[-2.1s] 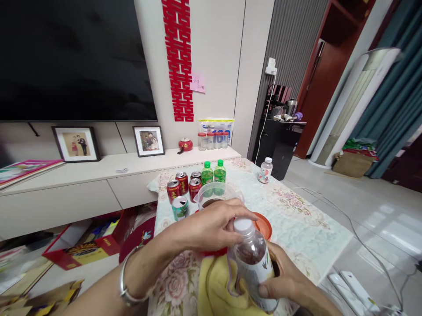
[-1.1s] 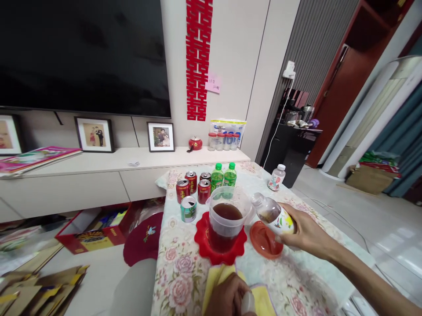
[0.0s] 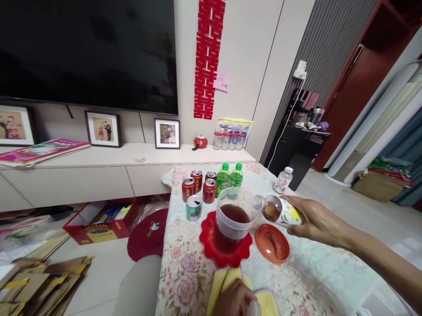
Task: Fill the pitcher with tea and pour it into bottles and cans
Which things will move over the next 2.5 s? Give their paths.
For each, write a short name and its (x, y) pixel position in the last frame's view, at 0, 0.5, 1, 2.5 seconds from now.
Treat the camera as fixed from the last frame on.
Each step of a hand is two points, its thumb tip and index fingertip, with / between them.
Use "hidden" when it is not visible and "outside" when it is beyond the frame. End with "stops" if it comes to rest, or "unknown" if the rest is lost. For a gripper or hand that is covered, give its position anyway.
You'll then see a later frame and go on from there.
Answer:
left hand: outside/(251, 310) outside/(251, 311) outside/(251, 311) (261, 315)/(253, 310)

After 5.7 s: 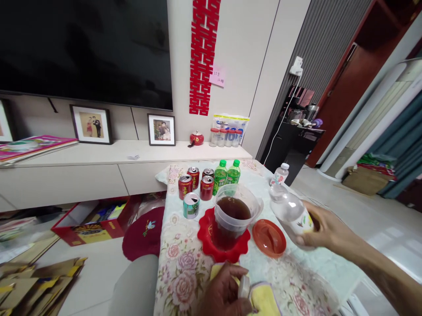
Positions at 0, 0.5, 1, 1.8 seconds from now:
clear bottle with yellow and white label: (293, 216) (281, 285) (286, 300) (286, 311)
white cap of yellow-label bottle: (244, 287) (252, 262) (256, 262) (258, 260)
left hand: (251, 306)/(247, 276) (271, 287)/(255, 250) (276, 287)/(263, 256) (267, 272)/(262, 250)
right hand: (292, 235)/(279, 208) outside/(262, 277) outside/(274, 311) outside

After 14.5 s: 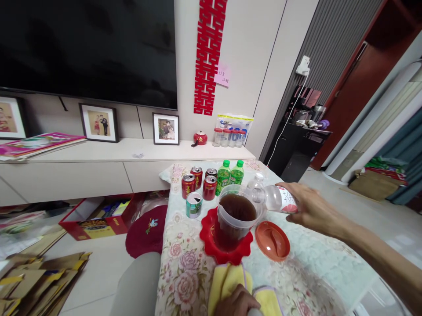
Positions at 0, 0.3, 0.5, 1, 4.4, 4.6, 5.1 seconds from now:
clear bottle with yellow and white label: (256, 186) (256, 186) (256, 186) (256, 186) (299, 244) (283, 297) (266, 284)
white cap of yellow-label bottle: (259, 176) (259, 176) (259, 176) (259, 176) (318, 216) (297, 272) (295, 261)
clear bottle with pink and white label: (277, 198) (291, 223) (291, 260) (278, 296) (268, 199) stops
white cap of pink-label bottle: (255, 312) (244, 284) (236, 264) (242, 259) (273, 185) stops
right hand: (292, 210)/(274, 190) (288, 244)/(277, 210) (293, 294)/(273, 234) outside/(256, 278) (314, 217)/(304, 210) (297, 281)/(284, 268) (291, 278)/(268, 249)

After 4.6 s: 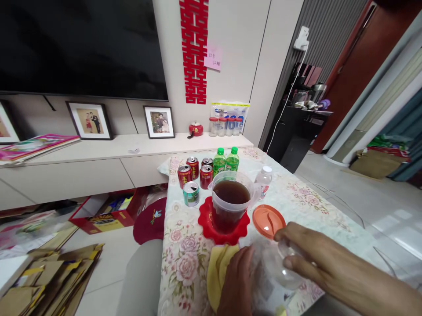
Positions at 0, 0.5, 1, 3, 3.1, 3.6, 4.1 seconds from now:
clear bottle with yellow and white label: (274, 270) (259, 260) (272, 267) hidden (182, 218) stops
white cap of yellow-label bottle: (286, 248) (287, 239) (292, 240) hidden (181, 199) stops
orange pitcher lid: (268, 221) (268, 221) (268, 221) (268, 221) (268, 221) (267, 220) (292, 221)
left hand: (259, 305)/(250, 251) (259, 286)/(247, 237) (269, 294)/(260, 237) unknown
right hand: (285, 255)/(274, 245) (281, 253)/(261, 229) (299, 256)/(276, 241) (267, 220)/(273, 219) (268, 219)/(273, 219) (269, 234)/(264, 218) (311, 222)/(297, 218)

